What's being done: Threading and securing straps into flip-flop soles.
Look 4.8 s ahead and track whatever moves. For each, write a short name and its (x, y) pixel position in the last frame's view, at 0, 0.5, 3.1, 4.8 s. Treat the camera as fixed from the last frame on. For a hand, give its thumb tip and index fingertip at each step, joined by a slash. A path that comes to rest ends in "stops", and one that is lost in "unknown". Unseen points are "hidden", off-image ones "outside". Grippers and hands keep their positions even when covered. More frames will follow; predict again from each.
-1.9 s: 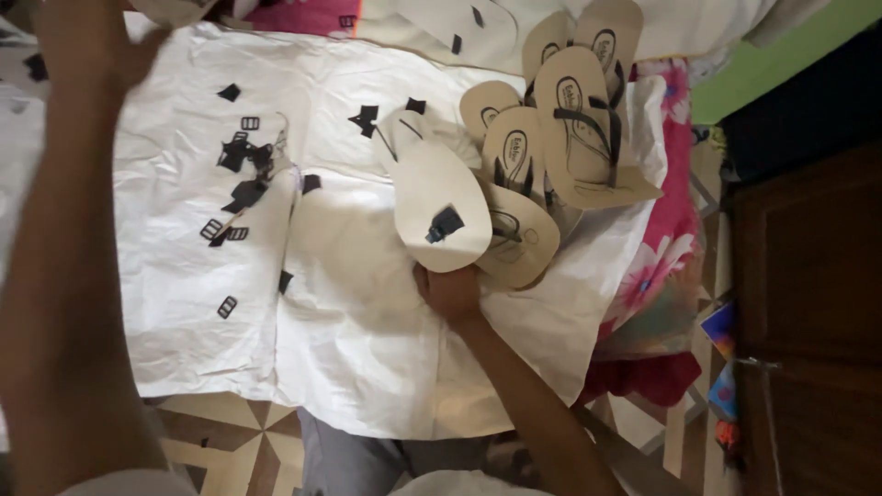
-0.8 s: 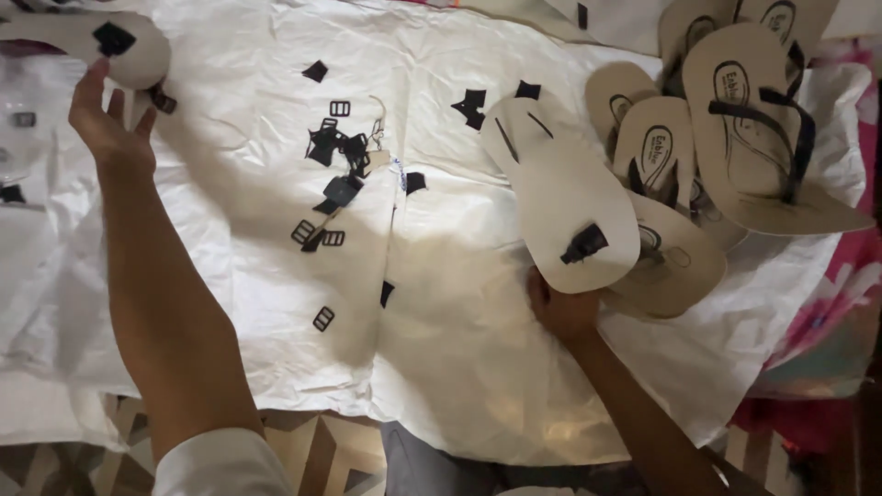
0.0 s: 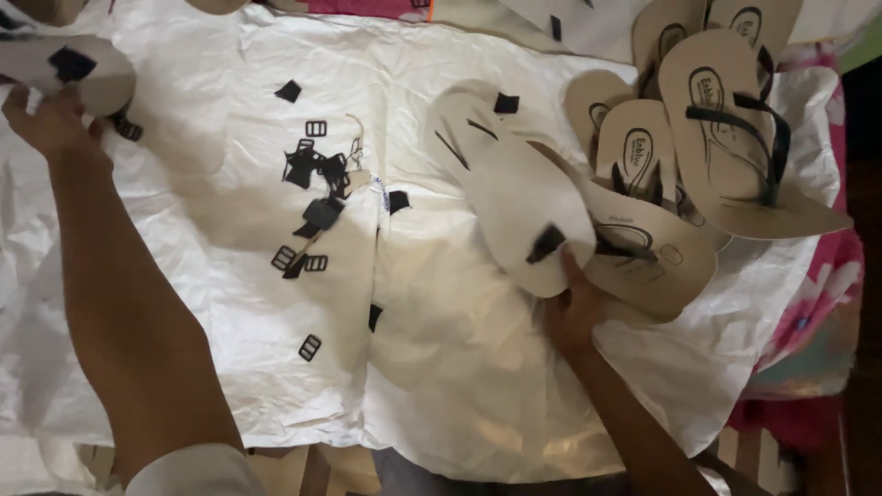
left hand: (64, 92)/(22, 76) (10, 59)/(39, 41) unknown
right hand: (550, 279)/(568, 248) (542, 289)/(551, 261) (532, 305)/(539, 285) (526, 309)/(533, 287)

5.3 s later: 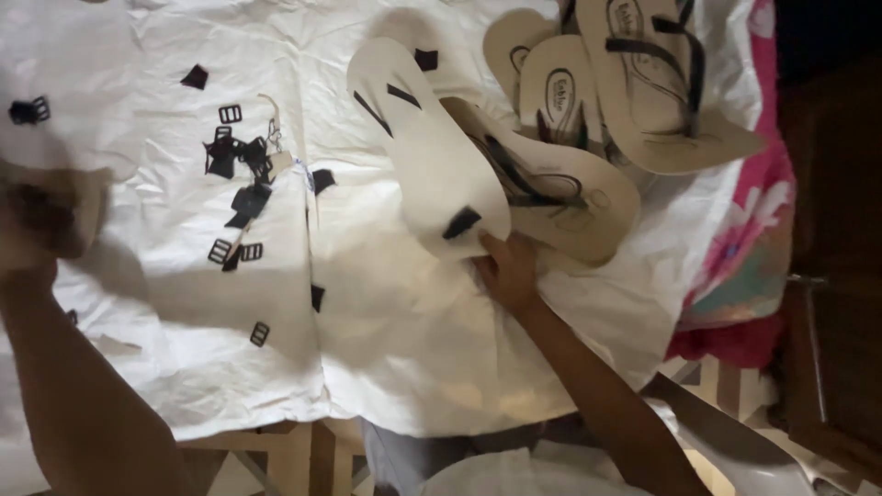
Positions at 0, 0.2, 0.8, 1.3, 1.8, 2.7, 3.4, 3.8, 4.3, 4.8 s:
flip-flop with white underside and black patch: (431, 152) (449, 177) (649, 280) stops
beige flip-flop sole: (52, 209) (20, 201) (272, 337) (399, 339) (410, 343) (408, 346) (410, 359) (408, 347) (409, 356) (408, 357)
black flip-flop strap: hidden outside (194, 310) (389, 323) (412, 327) (399, 291) (441, 344) (390, 318) (387, 321) (410, 318)
left hand: (43, 197)/(36, 182) (12, 192)/(7, 177) (297, 312)/(299, 304) (462, 316)/(446, 314) (471, 315)/(454, 318) (438, 313)/(430, 314) (466, 346)/(463, 356) (447, 324)/(446, 330) (437, 325)/(436, 327) (457, 324)/(444, 326)
right hand: (476, 256)/(482, 236) (478, 255)/(488, 240) (560, 254)/(569, 249) (460, 315)/(452, 308) (454, 310)/(447, 301) (458, 303)/(456, 291) (465, 305)/(464, 291) (468, 307)/(467, 291) (473, 306)/(473, 290) (476, 308)/(476, 290)

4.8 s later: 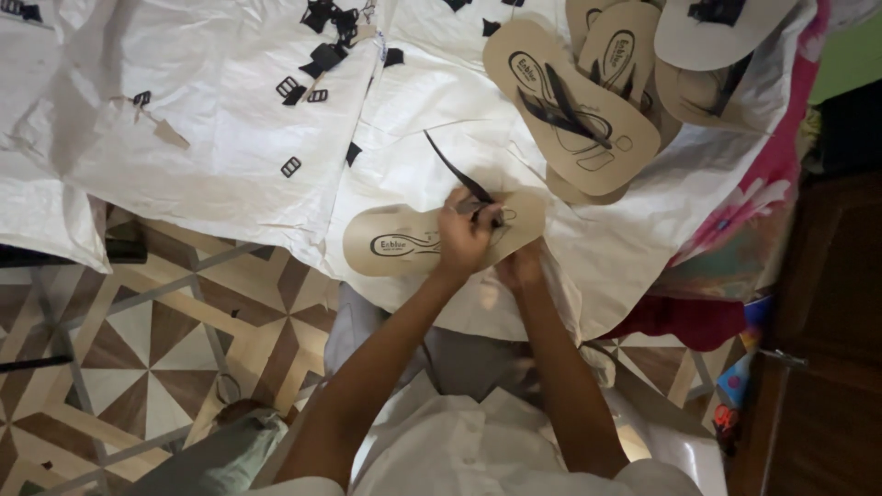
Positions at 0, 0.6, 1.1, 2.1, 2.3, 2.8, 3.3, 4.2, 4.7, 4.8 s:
beige flip-flop sole: (444, 236) (436, 229) (456, 230) (450, 235) (453, 239) (449, 242) (409, 193) (411, 192) (401, 197) (398, 195)
black flip-flop strap: (469, 185) (431, 198) (470, 225) (467, 205) (493, 211) (502, 233) (453, 106) (443, 89) (451, 97) (442, 94)
left hand: (505, 204)/(492, 205) (484, 197)/(479, 202) (465, 204)/(482, 192) (505, 211)/(497, 210) (517, 213)/(501, 209) (518, 212)/(511, 215) (469, 137)/(467, 129) (464, 129)/(461, 132) (461, 137)/(459, 128) (460, 137)/(458, 119)
right hand: (512, 228)/(518, 213) (488, 226)/(498, 215) (501, 225)/(506, 214) (497, 221)/(506, 210) (499, 222)/(509, 211) (503, 225)/(517, 212) (497, 226)/(513, 215) (533, 115)/(541, 89) outside outside

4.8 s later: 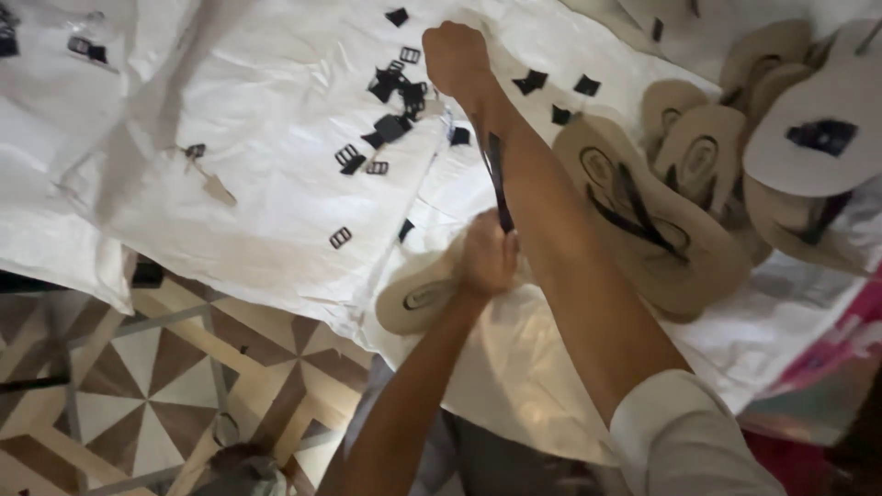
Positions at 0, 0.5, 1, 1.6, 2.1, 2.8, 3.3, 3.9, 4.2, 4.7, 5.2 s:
beige flip-flop sole: (441, 282) (451, 290) (446, 286) (474, 298) (475, 322) (467, 310) (465, 307) (470, 307) (467, 306) (469, 305) (459, 309)
black flip-flop strap: (499, 187) (504, 192) (497, 174) (485, 212) (461, 265) (445, 266) (446, 271) (450, 282) (451, 279) stops
small black buckle: (409, 55) (474, 126) (571, 231) hidden hidden hidden hidden hidden hidden hidden (546, 272)
left hand: (513, 233)/(512, 214) (523, 238)/(519, 219) (515, 231)/(509, 217) (524, 254)/(535, 256) (531, 273)/(527, 270) (513, 265)/(506, 265) (516, 266)/(507, 268) (522, 275)/(510, 274) (519, 273)/(507, 270) (527, 282)/(515, 276) (514, 275)/(503, 270)
right hand: (441, 58)/(443, 55) (425, 53)/(425, 50) (563, 228)/(560, 227) (527, 270)/(533, 269) (542, 270)/(542, 286) (547, 266)/(545, 248) (537, 262)/(538, 245) (553, 257)/(555, 250) (549, 264)/(551, 250) (546, 272)/(548, 256) (551, 272)/(558, 254)

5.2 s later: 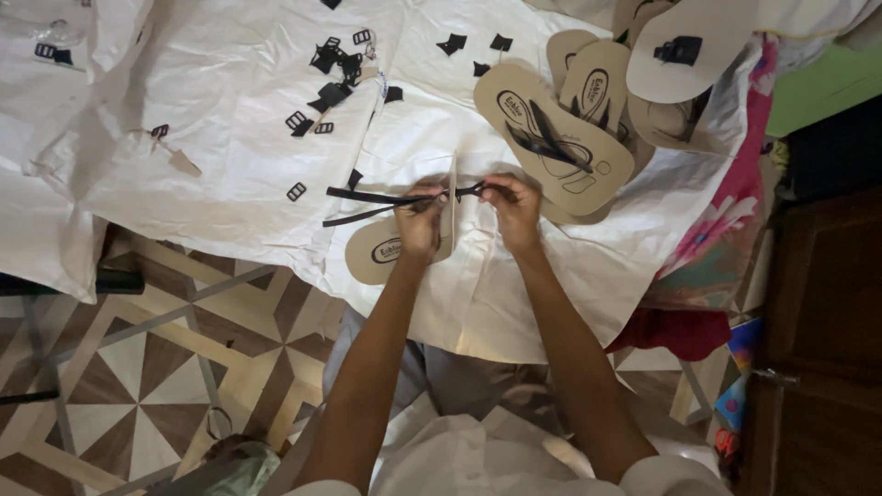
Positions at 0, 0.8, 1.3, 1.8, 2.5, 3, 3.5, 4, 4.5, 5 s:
black flip-flop strap: (400, 203) (404, 196) (405, 195) (404, 198) (393, 177) (394, 194) (387, 206) (387, 199) (389, 193) (403, 163)
small black buckle: (477, 189) (466, 197) stops
left hand: (451, 195)/(440, 192) (454, 202)/(445, 195) (452, 207)/(443, 199) (460, 204)/(449, 198) (483, 207)/(480, 175) (457, 207)/(454, 193) (460, 215)/(459, 190) (461, 214)/(462, 191) (467, 218)/(466, 193) (480, 214)/(460, 166)
right hand: (482, 190)/(486, 176) (466, 202)/(470, 189) (460, 208)/(465, 193) (459, 210)/(469, 192) (465, 202)/(477, 190) (458, 211)/(471, 192) (463, 211)/(467, 192) (464, 212)/(470, 195) stops

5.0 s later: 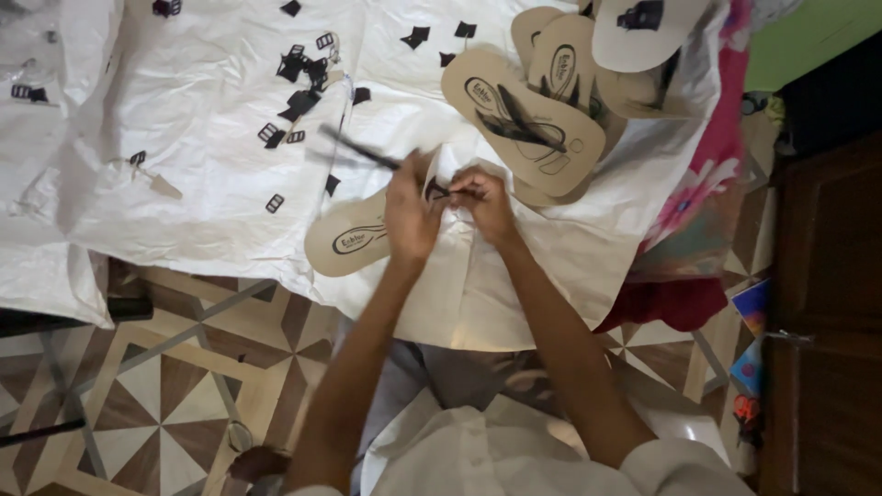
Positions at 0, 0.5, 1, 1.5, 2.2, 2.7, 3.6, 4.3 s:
beige flip-flop sole: (378, 225) (385, 186) (387, 172) (381, 169) stops
black flip-flop strap: (375, 156) (421, 124) (435, 122) (427, 135) (430, 168) (421, 176) (390, 201) (390, 206)
left hand: (456, 200)/(430, 154) (450, 200)/(444, 174) (438, 201)/(441, 196) (440, 234)/(442, 201) (445, 200)/(430, 194) (443, 206)/(429, 198) (423, 198)/(425, 208) (401, 197)/(390, 173)
right hand: (448, 195)/(452, 186) (458, 187)/(457, 176) (480, 161)/(461, 155) (442, 193)/(441, 175) (439, 192)/(437, 183) (420, 192)/(428, 186) (473, 156)/(447, 165) (462, 160)/(457, 136)

